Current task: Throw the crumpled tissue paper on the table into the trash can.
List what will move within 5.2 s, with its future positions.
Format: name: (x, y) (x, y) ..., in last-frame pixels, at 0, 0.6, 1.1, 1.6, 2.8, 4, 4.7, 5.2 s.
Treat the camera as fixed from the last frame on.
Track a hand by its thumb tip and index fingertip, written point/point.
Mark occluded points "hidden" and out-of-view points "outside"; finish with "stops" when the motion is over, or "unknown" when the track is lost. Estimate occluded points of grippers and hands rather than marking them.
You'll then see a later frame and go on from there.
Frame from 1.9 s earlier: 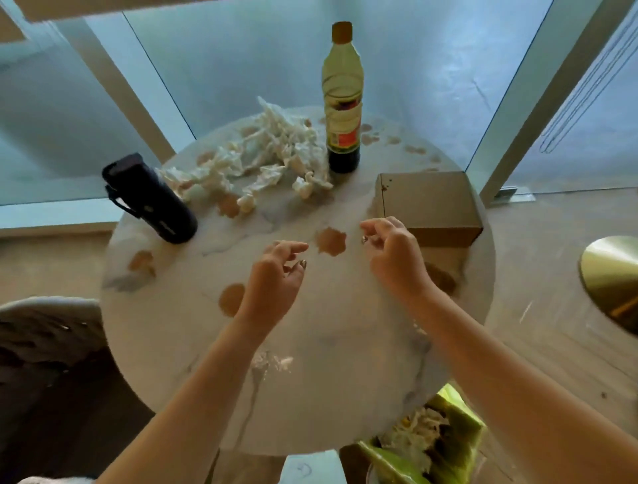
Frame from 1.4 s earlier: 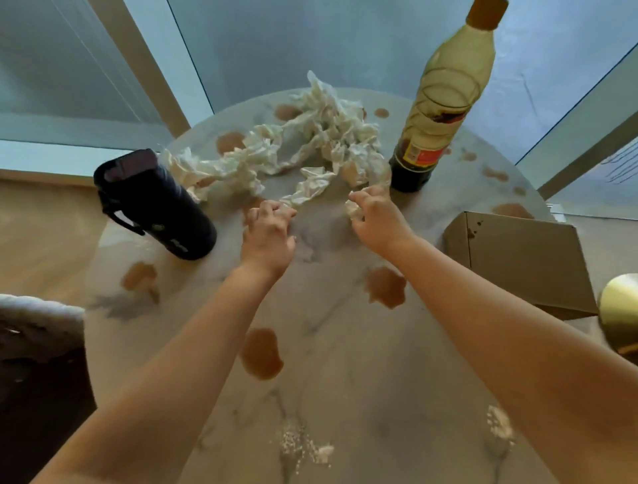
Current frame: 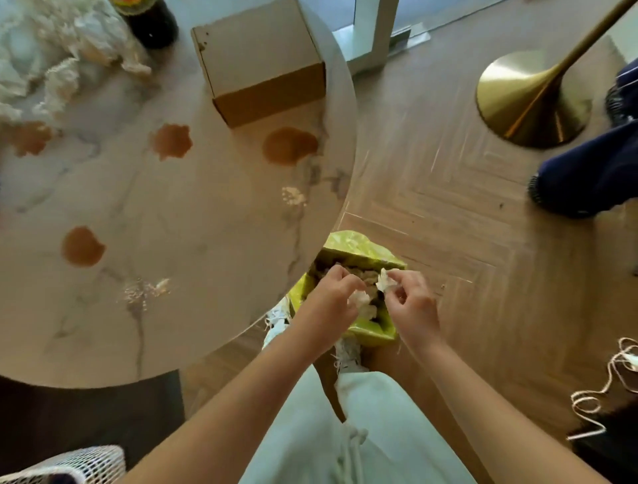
twisted white tissue: (54, 95) (54, 95) (54, 95) (58, 78) (177, 149) hidden hidden hidden
long crumpled white tissue: (132, 55) (132, 55) (132, 55) (131, 48) (221, 116) hidden hidden hidden
left hand: (355, 301)/(363, 286) (307, 259)/(315, 241) (97, 166)/(93, 144) (70, 101)/(53, 71) (158, 171)/(161, 166) (340, 291)/(345, 278) (38, 159)/(33, 131) outside
right hand: (388, 288)/(387, 273) (365, 242)/(357, 227) (156, 113)/(142, 96) (122, 66)/(115, 51) (233, 160)/(227, 151) (381, 277)/(377, 263) (89, 110)/(69, 83) (55, 57)/(56, 41)

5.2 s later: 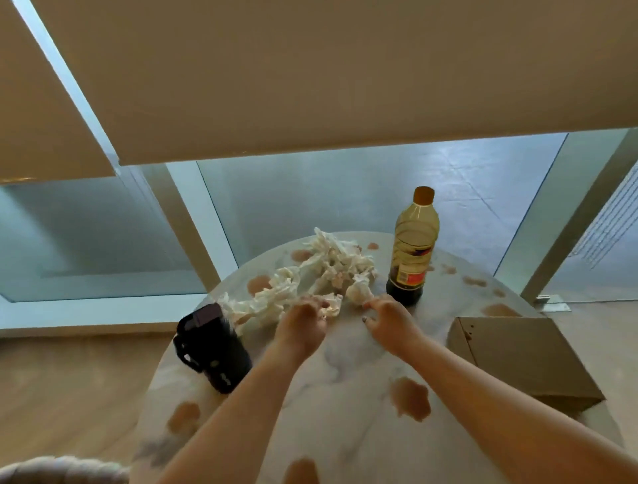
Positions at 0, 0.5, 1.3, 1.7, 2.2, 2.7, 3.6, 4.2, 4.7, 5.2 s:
small crumpled white tissue: (330, 303) (337, 299) (368, 345) outside outside hidden hidden hidden hidden hidden
crumpled white tissue ball: (359, 290) (360, 286) (415, 352) outside outside hidden hidden hidden hidden hidden
small crumpled white tissue: hidden hidden hidden hidden hidden hidden (320, 284) (323, 277) (500, 426) outside
white tissue strip: hidden hidden hidden hidden hidden hidden (344, 274) (368, 284) (598, 459) outside
left hand: (320, 314)/(326, 300) (332, 304)/(339, 296) (365, 358)/(366, 339) outside outside (448, 482)/(446, 454) (315, 298)/(321, 284) (321, 302)/(324, 294) (494, 450)/(496, 435) outside
right hand: (364, 316)/(363, 301) (358, 299)/(352, 291) (424, 365)/(415, 351) outside outside outside/(507, 457) (364, 298)/(357, 282) (383, 299)/(374, 297) (617, 431)/(603, 427) outside

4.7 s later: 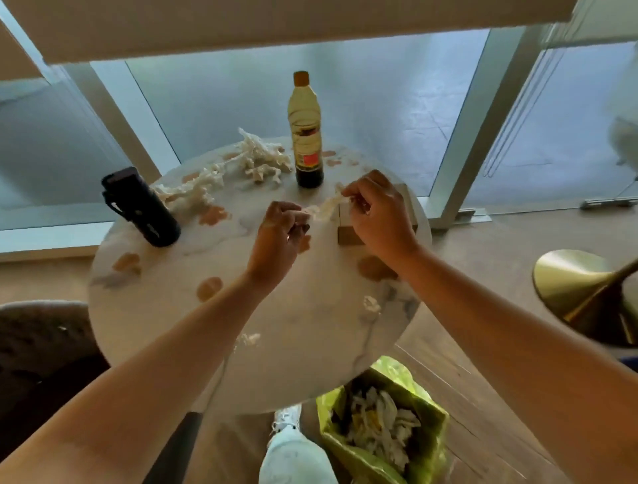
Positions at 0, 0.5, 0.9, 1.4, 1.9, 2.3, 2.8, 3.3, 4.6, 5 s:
small crumpled white tissue: (307, 214) (393, 407) hidden hidden hidden hidden hidden hidden hidden hidden
white tissue strip: (330, 203) (434, 412) (416, 448) (398, 440) hidden hidden hidden hidden hidden hidden
small stained crumpled tissue: (257, 173) (257, 173) (257, 173) (257, 173) (257, 173) (253, 172) (264, 189) (283, 225) hidden hidden
thin white tissue strip: (273, 173) (273, 173) (273, 173) (273, 173) (273, 173) (273, 173) (268, 173) (289, 204) hidden hidden
left hand: (301, 227)/(304, 218) (405, 386)/(412, 372) (377, 412)/(393, 397) (371, 355)/(381, 342) (252, 222)/(260, 214) (253, 182)/(252, 168) (257, 190)/(257, 185) (279, 226)/(277, 217) (379, 369)/(390, 363) (299, 259)/(306, 246)
right hand: (355, 197)/(348, 195) (458, 383)/(453, 393) (447, 432)/(435, 424) (414, 351)/(403, 346) (295, 210)/(289, 204) (271, 179)/(268, 169) (280, 179)/(276, 182) (310, 218)/(303, 207) (431, 362)/(424, 352) (350, 245)/(342, 234)

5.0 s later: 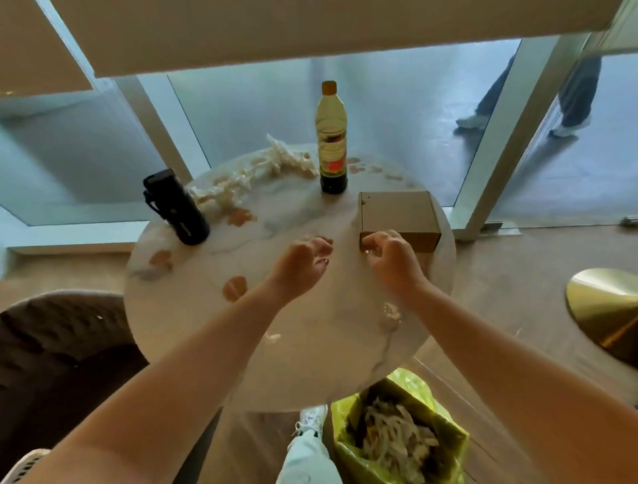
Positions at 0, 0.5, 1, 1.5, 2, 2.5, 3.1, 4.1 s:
twisted white tissue: (261, 166) (261, 166) (251, 167) (256, 142) (328, 251) (422, 405) hidden hidden
small crumpled white tissue: (310, 168) (310, 168) (303, 162) (292, 173) (362, 244) (451, 412) hidden hidden
left hand: (323, 261)/(329, 250) (265, 180)/(266, 169) (256, 175)/(263, 168) (259, 161)/(262, 154) (332, 243)/(329, 237) (417, 394)/(417, 389) (410, 402)/(413, 390) (264, 185)/(264, 177)
right hand: (373, 251)/(365, 240) (289, 177)/(296, 166) (311, 173)/(304, 170) (300, 175)/(293, 175) (373, 253)/(365, 249) (456, 424)/(447, 415) (467, 437)/(453, 412) (305, 176)/(301, 168)

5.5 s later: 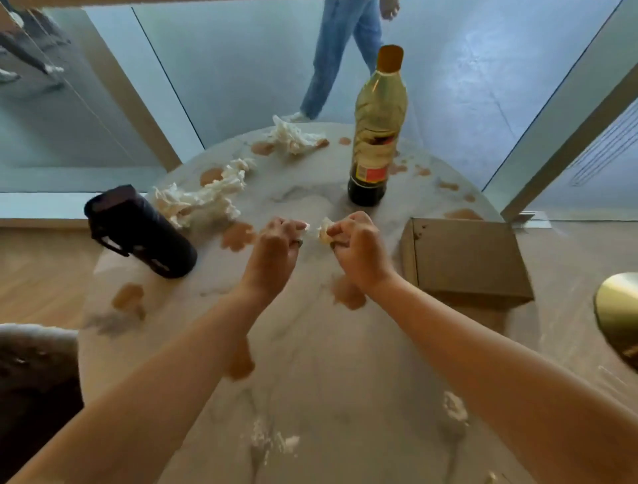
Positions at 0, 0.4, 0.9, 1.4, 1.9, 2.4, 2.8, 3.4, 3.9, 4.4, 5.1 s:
small crumpled white tissue: (302, 229) (461, 482) outside hidden hidden hidden hidden hidden hidden hidden hidden
crumpled white tissue ball: (326, 232) (482, 442) outside hidden hidden hidden hidden hidden hidden hidden hidden
small stained crumpled tissue: (298, 146) (298, 146) (298, 146) (298, 146) (298, 146) (293, 146) (293, 154) (306, 239) outside outside hidden
long crumpled white tissue: (287, 132) (287, 132) (287, 132) (287, 132) (287, 132) (296, 134) (297, 126) (329, 195) (529, 481) outside hidden
left hand: (294, 243)/(299, 228) outside/(461, 468) outside (440, 474)/(449, 451) (285, 197)/(284, 180) (297, 152)/(286, 146) (287, 153)/(286, 152) (303, 245)/(298, 234) outside outside outside/(475, 481)
right hand: (336, 238)/(332, 233) (488, 459)/(488, 442) outside (491, 467)/(476, 436) (327, 206)/(326, 188) (313, 144)/(311, 128) (315, 150)/(310, 151) (346, 229)/(341, 228) outside outside outside/(506, 465)

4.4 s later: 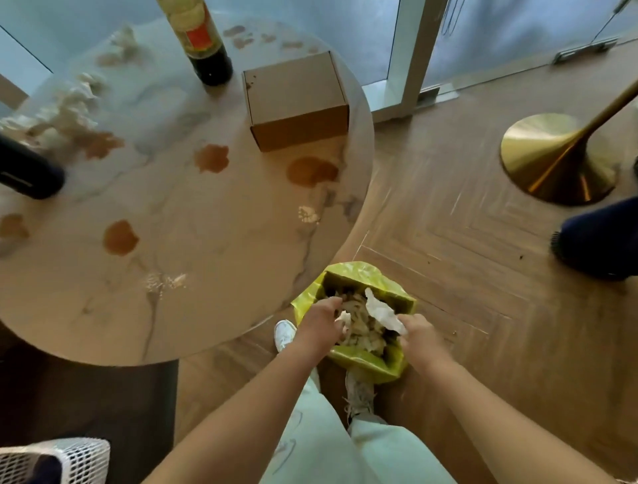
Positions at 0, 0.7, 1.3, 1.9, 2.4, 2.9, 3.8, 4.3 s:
small crumpled white tissue: (86, 88) (86, 88) (86, 88) (75, 77) (98, 58) (92, 54) (351, 317) hidden
small crumpled white tissue: (124, 42) (124, 42) (124, 42) (123, 45) (142, 56) (135, 63) (381, 328) hidden
left hand: (341, 316)/(343, 297) (302, 261)/(305, 243) (82, 89)/(78, 73) (101, 77)/(91, 59) (91, 54)/(98, 52) (90, 53)/(93, 46) (337, 306)/(342, 283) (246, 270)/(249, 251)
right hand: (403, 331)/(394, 314) (341, 243)/(333, 230) (115, 58)/(108, 42) (121, 49)/(108, 26) (142, 41)/(138, 48) (141, 49)/(133, 51) (403, 316)/(395, 299) (310, 247)/(297, 232)

